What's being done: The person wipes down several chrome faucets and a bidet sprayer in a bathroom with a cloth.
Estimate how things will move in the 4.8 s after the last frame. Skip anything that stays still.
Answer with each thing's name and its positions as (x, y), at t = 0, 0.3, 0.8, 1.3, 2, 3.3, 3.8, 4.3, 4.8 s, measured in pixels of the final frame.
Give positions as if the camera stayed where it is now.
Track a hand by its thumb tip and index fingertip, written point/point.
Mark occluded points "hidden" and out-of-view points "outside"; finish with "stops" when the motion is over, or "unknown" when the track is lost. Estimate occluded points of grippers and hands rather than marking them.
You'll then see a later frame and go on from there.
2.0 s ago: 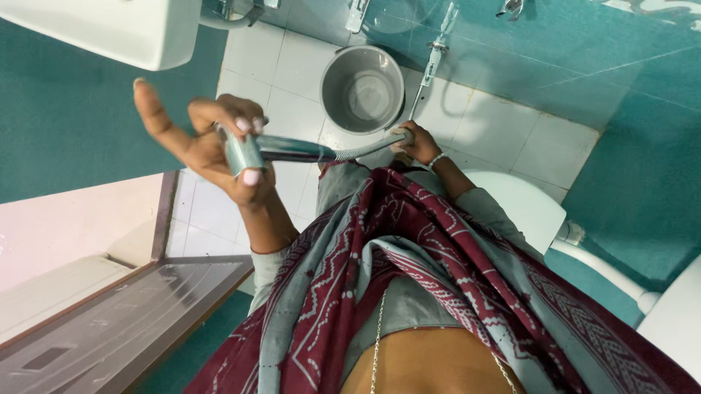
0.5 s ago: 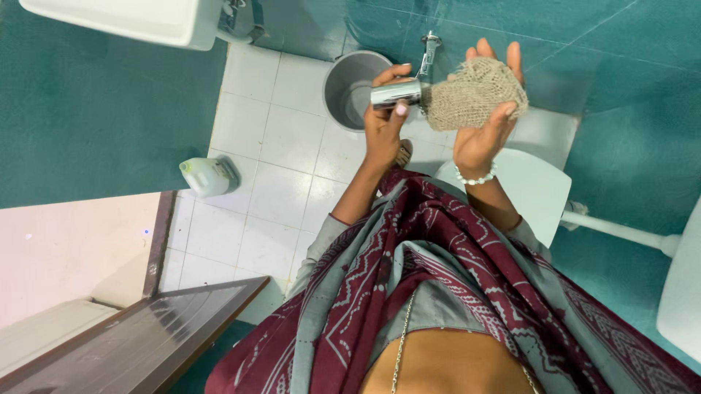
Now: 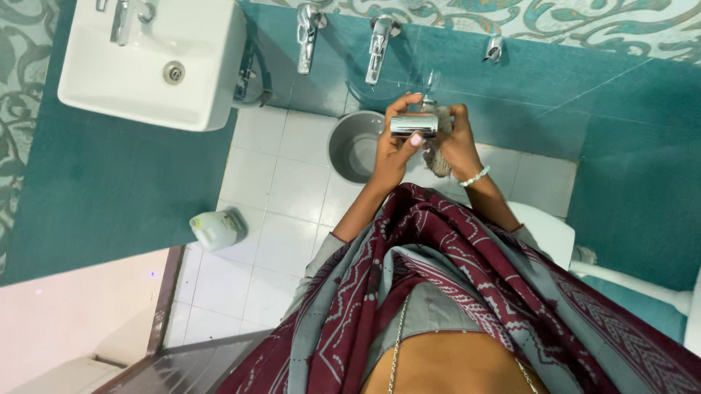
chrome bidet sprayer with hose: (414, 125) (403, 111) (422, 117) (457, 74) (487, 53) (473, 59) (469, 64) (465, 68) (463, 73)
beige mesh cloth: (440, 142) (470, 140) (521, 64) (508, 75) (533, 70) (546, 68) (540, 90) (484, 101) (497, 92)
left hand: (420, 135)/(418, 107) (409, 119)/(414, 104) (427, 124)/(433, 109) (458, 85)/(462, 74) (492, 62)/(495, 47) (477, 69)/(476, 59) (474, 68)/(476, 59) (481, 82)/(479, 60) (489, 97)/(475, 45)
right hand: (428, 123)/(439, 115) (468, 137)/(474, 140) (526, 53)/(539, 49) (502, 87)/(497, 72) (527, 75)/(559, 64) (529, 74)/(544, 67) (567, 69)/(563, 71) (503, 90)/(480, 83) (509, 93)/(517, 60)

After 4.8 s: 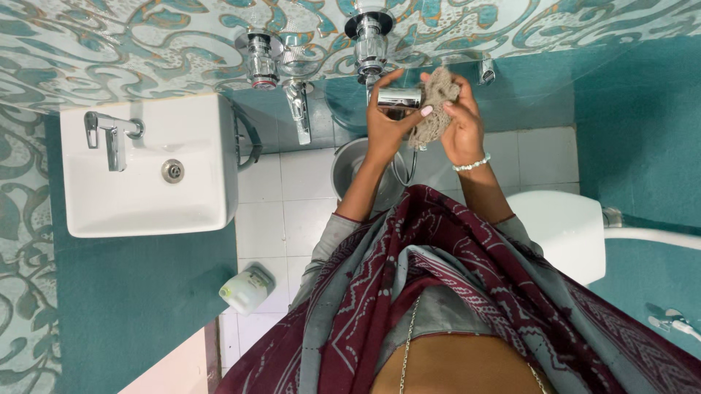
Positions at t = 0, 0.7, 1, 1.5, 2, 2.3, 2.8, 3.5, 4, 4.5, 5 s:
chrome bidet sprayer with hose: (399, 98) (391, 105) (386, 104) (377, 103) (375, 99) (374, 100) (372, 103) (363, 115) (357, 122) (347, 130) (354, 108)
beige mesh cloth: (435, 106) (444, 130) (449, 126) (477, 96) (488, 73) (484, 75) (478, 85) (480, 80) (477, 80) (480, 78) (483, 91)
left hand: (430, 113)/(402, 72) (418, 120)/(396, 95) (418, 117)/(393, 94) (408, 115)/(385, 98) (408, 110)/(384, 93) (408, 110)/(383, 93) (405, 114)/(379, 96) (397, 122)/(371, 105) (390, 127)/(363, 113) (379, 135)/(354, 124) (386, 116)/(363, 102)
right hand: (446, 105)/(443, 74) (451, 143)/(450, 120) (450, 114)/(462, 105) (499, 77)/(499, 85) (500, 68)/(515, 56) (483, 63)/(518, 58) (502, 54)/(505, 63) (476, 69)/(514, 57) (495, 57)/(502, 56) (515, 51)/(501, 48) (496, 68)/(510, 63)

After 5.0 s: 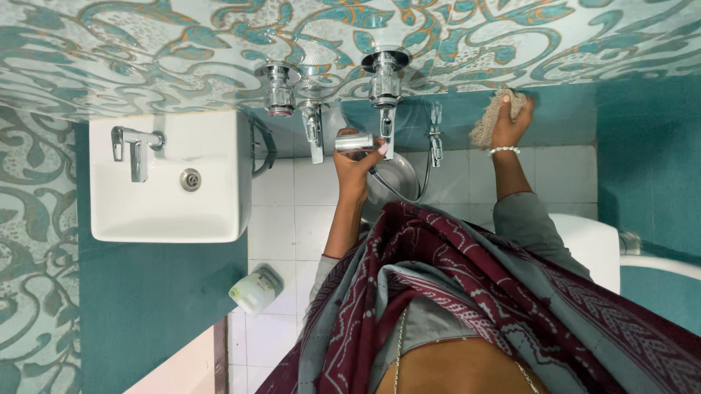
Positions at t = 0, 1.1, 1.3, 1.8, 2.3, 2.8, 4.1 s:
chrome bidet sprayer with hose: (354, 142) (350, 125) (345, 122) (363, 125) (359, 129) (350, 137) (357, 140)
beige mesh cloth: (493, 116) (481, 110) (491, 110) (486, 95) (487, 106) (507, 98) (499, 87)
left hand: (385, 151)/(363, 137) (382, 134)/(358, 118) (379, 132)/(357, 119) (392, 137)/(382, 122) (389, 139)/(369, 122) (381, 144)/(360, 129) (386, 150)/(368, 133)
right hand: (506, 94)/(521, 89) (511, 85)/(484, 83) (517, 73)/(495, 75) (470, 100)/(508, 89) (499, 75)/(495, 78) (500, 91)/(511, 89) (498, 103)/(512, 82)

